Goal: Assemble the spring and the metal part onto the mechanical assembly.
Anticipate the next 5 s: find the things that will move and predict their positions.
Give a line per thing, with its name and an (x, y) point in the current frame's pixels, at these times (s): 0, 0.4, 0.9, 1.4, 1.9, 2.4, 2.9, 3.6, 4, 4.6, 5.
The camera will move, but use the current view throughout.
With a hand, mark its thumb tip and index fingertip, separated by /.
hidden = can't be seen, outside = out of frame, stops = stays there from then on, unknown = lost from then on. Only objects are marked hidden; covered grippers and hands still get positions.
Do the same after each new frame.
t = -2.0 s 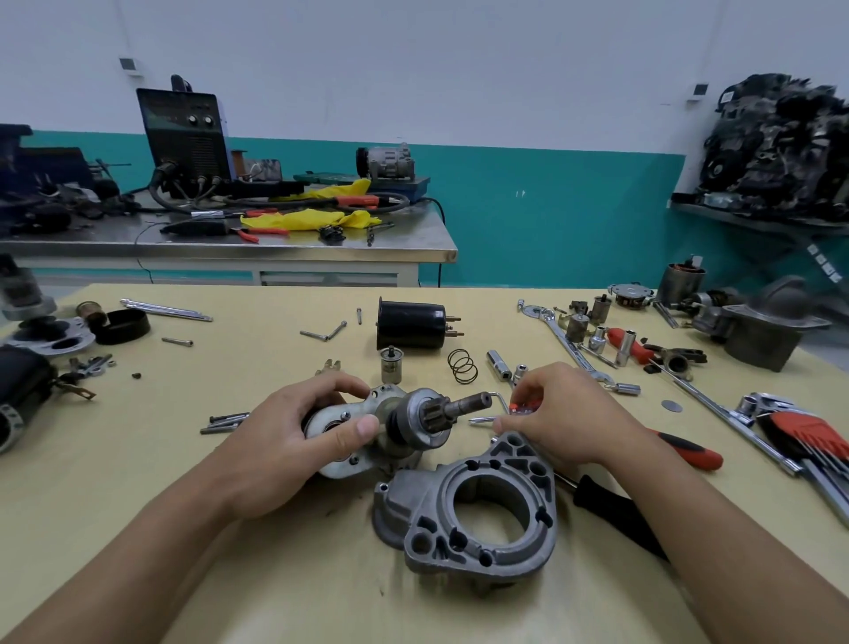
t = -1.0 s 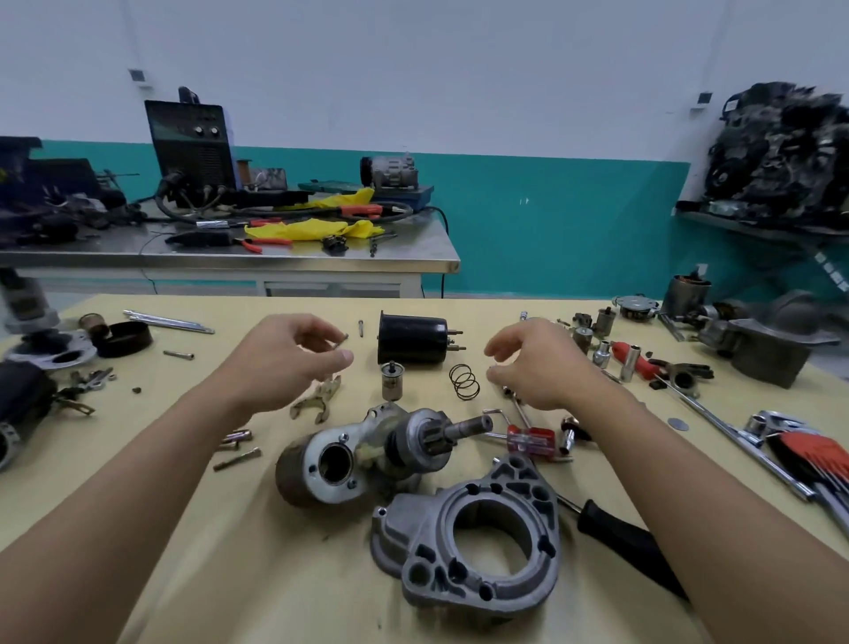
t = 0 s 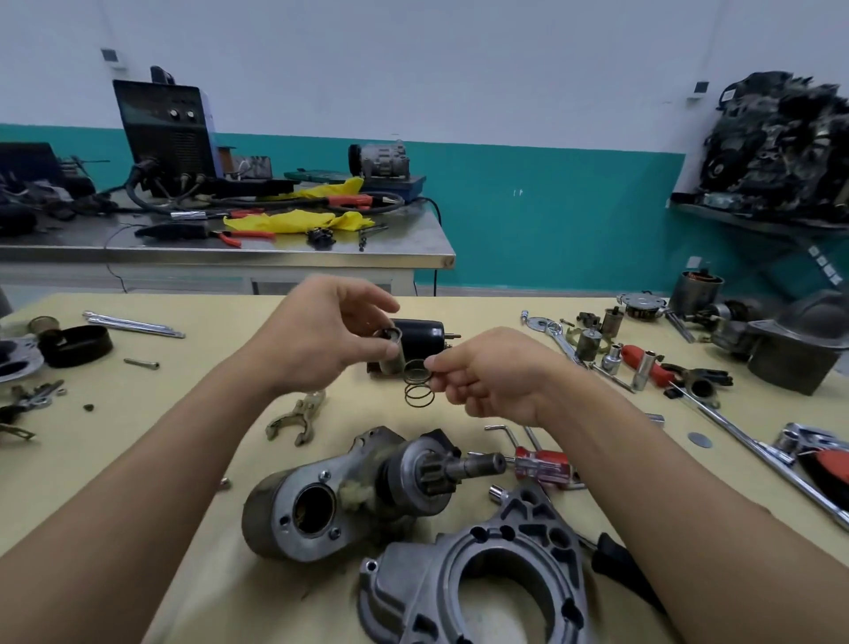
coil spring: (419, 382) (406, 412) (407, 412) (404, 423) (397, 416) (394, 395) (408, 389) (431, 379) (445, 341) (444, 293) (362, 316)
metal cylindrical plunger: (390, 349) (399, 375) (406, 382) (406, 404) (399, 406) (398, 385) (406, 356) (423, 376) (441, 339) (443, 283) (369, 313)
beige plastic fork lever: (297, 417) (297, 417) (297, 417) (297, 417) (297, 417) (339, 384) (342, 355) (365, 368) (377, 341) (400, 273) (391, 329)
left hand: (397, 351)/(401, 312) (406, 375)/(414, 337) (413, 381)/(421, 345) (412, 405)/(426, 372) (301, 375)/(287, 353) (340, 384)/(345, 386) (347, 329)/(370, 351) (385, 330)/(399, 341) (394, 301)/(414, 333) (374, 203)/(364, 247) (387, 300)/(367, 238)
right hand: (424, 366)/(427, 379) (414, 397)/(416, 409) (428, 396)/(423, 412) (424, 424)/(409, 398) (386, 412)/(394, 379) (385, 389)/(395, 369) (388, 356)/(388, 345) (408, 345)/(395, 369) (415, 294)/(395, 326) (450, 235)/(413, 270) (426, 178)/(349, 230)

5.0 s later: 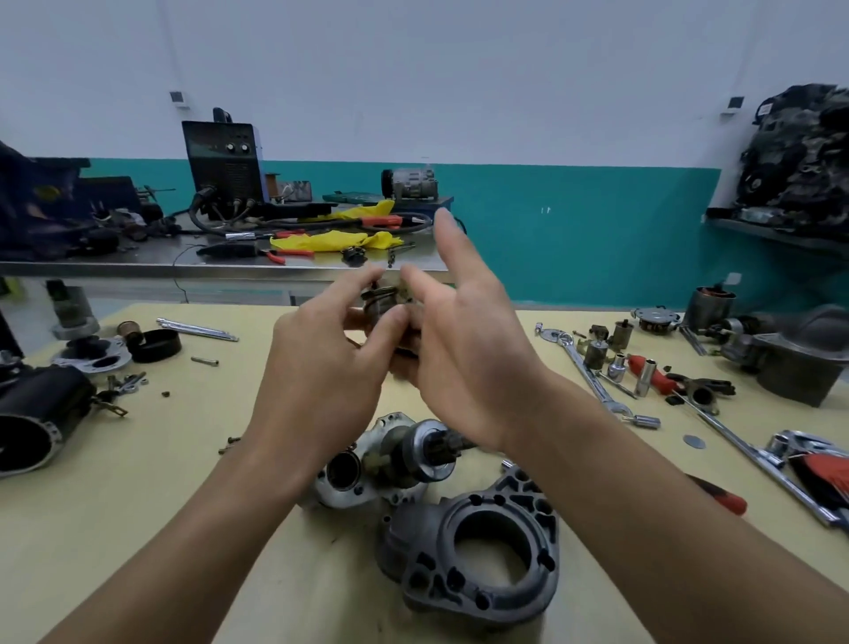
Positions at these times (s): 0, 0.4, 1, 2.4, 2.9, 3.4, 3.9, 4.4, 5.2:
starter drive assembly with solenoid and pinion shaft: (378, 461) (378, 461) (385, 459) (341, 456) (356, 449) (361, 446) (371, 437) (366, 455) (370, 442)
coil spring: (381, 316) (337, 356) (323, 448) (291, 429) (309, 456) (307, 453) (364, 487) (349, 505) (349, 454)
metal cylindrical plunger: (382, 309) (342, 350) (334, 448) (304, 424) (321, 454) (319, 453) (368, 484) (354, 503) (331, 442)
beige plastic fork lever: (396, 313) (384, 353) (369, 468) (321, 453) (339, 467) (355, 449) hidden hidden (353, 432)
left hand: (401, 305)/(387, 258) (358, 373)/(366, 328) (344, 465)/(386, 436) (325, 447)/(345, 409) (348, 478)/(372, 436) (342, 480)/(374, 447) (375, 501)/(395, 472) (361, 521)/(403, 451) (376, 472)/(374, 422)
right hand: (428, 215)/(375, 252) (457, 378)/(450, 349) (419, 488)/(413, 388) (394, 454)/(404, 384) (387, 446)/(395, 403) (382, 417)/(391, 423) (385, 413)/(390, 427) (380, 413)/(384, 431) (372, 382)/(406, 425)

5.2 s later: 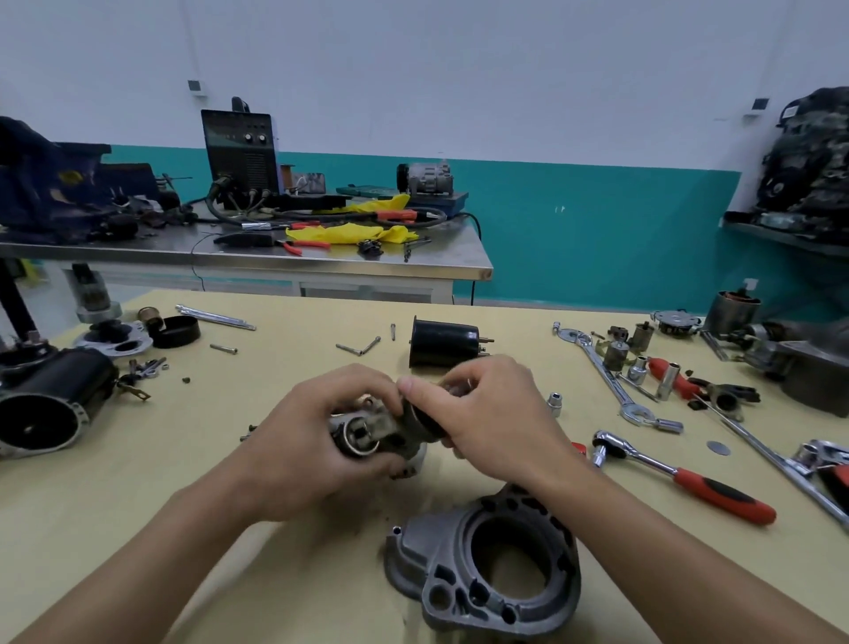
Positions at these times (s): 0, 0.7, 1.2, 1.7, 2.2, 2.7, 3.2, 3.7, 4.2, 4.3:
starter drive assembly with solenoid and pinion shaft: (395, 436) (396, 430) (404, 428) (402, 435) (411, 444) (411, 442) (412, 430) (410, 443) stops
coil spring: (375, 447) (377, 403) (372, 411) (376, 411) (377, 410) (377, 410) (377, 410) (379, 410) hidden hidden
metal cylindrical plunger: (358, 434) (379, 396) (374, 405) (379, 405) (389, 416) (387, 413) (380, 404) stops
beige plastic fork lever: (389, 425) (404, 388) (402, 400) (406, 406) (406, 406) (406, 406) (406, 406) (402, 406) stops
left hand: (402, 466)/(401, 416) (373, 354)/(411, 348) (398, 449)/(395, 378) (400, 445)/(391, 396) (410, 459)/(405, 406) (406, 452)/(400, 412) (400, 447)/(396, 394) stops
right hand: (401, 375)/(431, 420) (417, 367)/(444, 420) (409, 375)/(426, 420) (249, 354)/(246, 354) (282, 407)/(262, 423) (277, 425)/(272, 429) (401, 328)/(384, 319) (414, 408)/(410, 398) (407, 414)/(405, 411) (406, 415)/(402, 413)

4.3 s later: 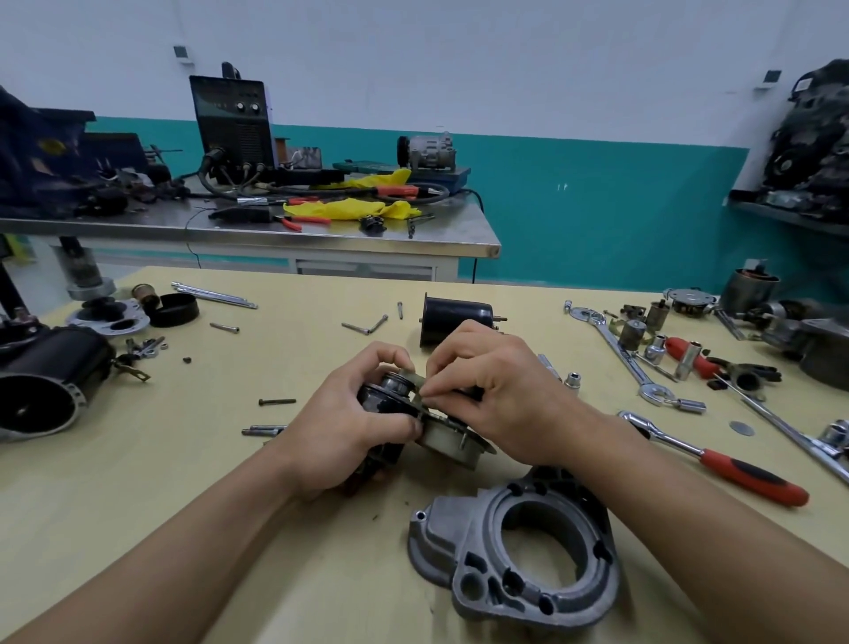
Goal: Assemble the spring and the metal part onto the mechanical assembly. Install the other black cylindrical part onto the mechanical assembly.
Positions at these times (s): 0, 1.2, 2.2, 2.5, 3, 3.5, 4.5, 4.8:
starter drive assembly with solenoid and pinion shaft: (424, 424) (436, 426) (439, 429) (438, 431) (436, 431) (416, 415) (296, 302) (301, 312)
coil spring: hidden (407, 398) (406, 400) (407, 400) (408, 398) (385, 383) hidden hidden
metal cylindrical plunger: (395, 386) (409, 393) (409, 395) (409, 395) (410, 393) (388, 377) (245, 290) (252, 299)
beige plastic fork lever: (415, 382) (428, 388) (430, 391) (430, 391) (435, 392) (420, 382) (278, 274) (284, 282)
grey cast aluminium housing: (519, 548) (519, 548) (519, 548) (519, 548) (519, 548) (519, 548) (482, 487) (547, 503)
left hand: (421, 428)/(416, 374) (426, 443)/(443, 378) (430, 444)/(445, 381) (430, 446)/(446, 384) (428, 443)/(444, 381) (406, 424)/(422, 361) (291, 313)/(263, 256) (293, 321)/(271, 267)
right hand: (424, 396)/(420, 394) (438, 401)/(479, 293) (439, 405)/(462, 300) (442, 409)/(455, 307) (451, 393)/(453, 312) (464, 392)/(472, 308) (430, 510)/(411, 399) (479, 498)/(443, 450)

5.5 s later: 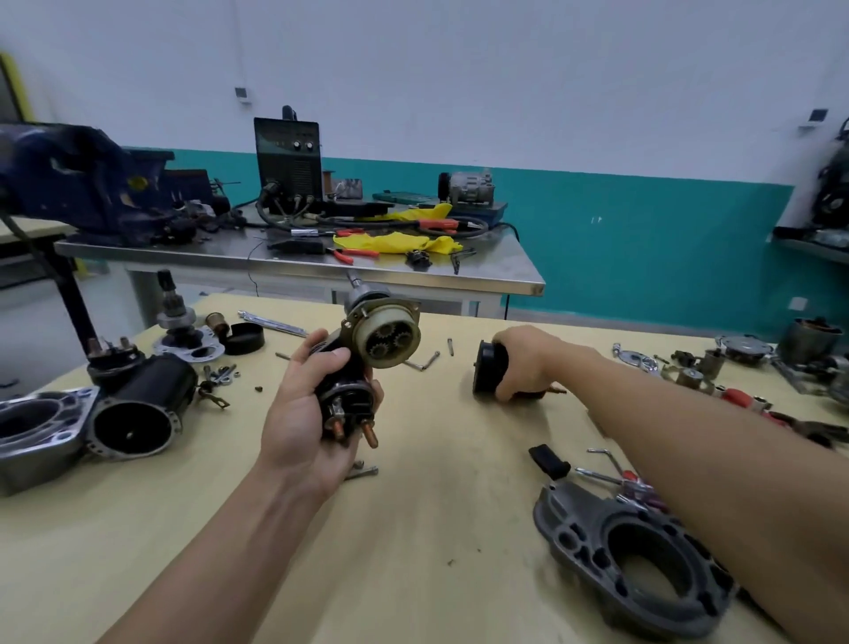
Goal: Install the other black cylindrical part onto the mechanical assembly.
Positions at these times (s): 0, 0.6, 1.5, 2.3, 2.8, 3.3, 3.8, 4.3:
starter drive assembly with solenoid and pinion shaft: (365, 356) (447, 352) (495, 411) (482, 432) (491, 432) (484, 432) (480, 427) (421, 406)
coil spring: hidden (390, 349) hidden (430, 417) (435, 415) (432, 415) hidden hidden
metal cylindrical plunger: (366, 344) (389, 342) (437, 392) (430, 411) (436, 408) (432, 408) (424, 401) hidden
beige plastic fork lever: (397, 325) (425, 318) (474, 373) (471, 398) (478, 396) (473, 396) (465, 388) (403, 373)
black cylindrical motor body: (507, 372) (520, 421) (564, 508) (543, 520) (564, 531) (557, 532) (555, 528) (585, 403)
left hand: (351, 353)/(335, 327) (449, 368)/(407, 310) (479, 412)/(456, 356) (471, 431)/(481, 377) (488, 433)/(480, 374) (477, 419)/(478, 383) (469, 406)/(474, 390) (404, 384)/(414, 389)
right hand: (492, 396)/(491, 359) (471, 440)/(479, 394) (496, 494)/(485, 436) (488, 519)/(468, 457) (498, 494)/(462, 416) (497, 479)/(493, 388) (479, 509)/(530, 355) (534, 352)/(577, 358)

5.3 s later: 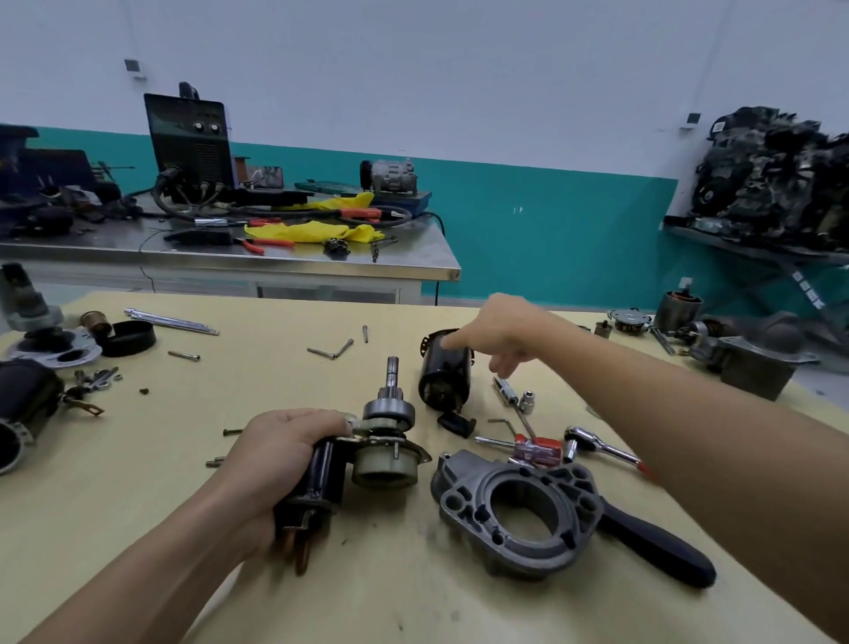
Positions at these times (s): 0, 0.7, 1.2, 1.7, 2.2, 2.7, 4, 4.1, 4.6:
starter drive assembly with solenoid and pinion shaft: (354, 455) (359, 456) (356, 459) (357, 463) (356, 463) (360, 464) (363, 457) (365, 458) (380, 465)
black cylindrical motor body: (446, 370) (419, 376) stops
silver L-shaped hex wrench: (511, 429) (500, 399) (364, 404) (353, 412) (349, 417) (350, 417) (451, 373) (477, 368) (357, 374)
left hand: (354, 425)/(365, 438) (349, 421)/(358, 447) (357, 403)/(361, 437) (357, 399)/(355, 432) (354, 413)/(357, 438) (357, 408)/(367, 425) (350, 395)/(369, 419) (351, 386)/(372, 414) (327, 371)/(357, 343)
right hand: (446, 343)/(487, 345) (505, 383)/(512, 392) (382, 387)/(374, 389) (381, 385)/(370, 387) (374, 389)/(363, 390) (374, 389)/(363, 393) (475, 331)/(461, 352) (485, 335)/(477, 355) (353, 431)/(358, 419)

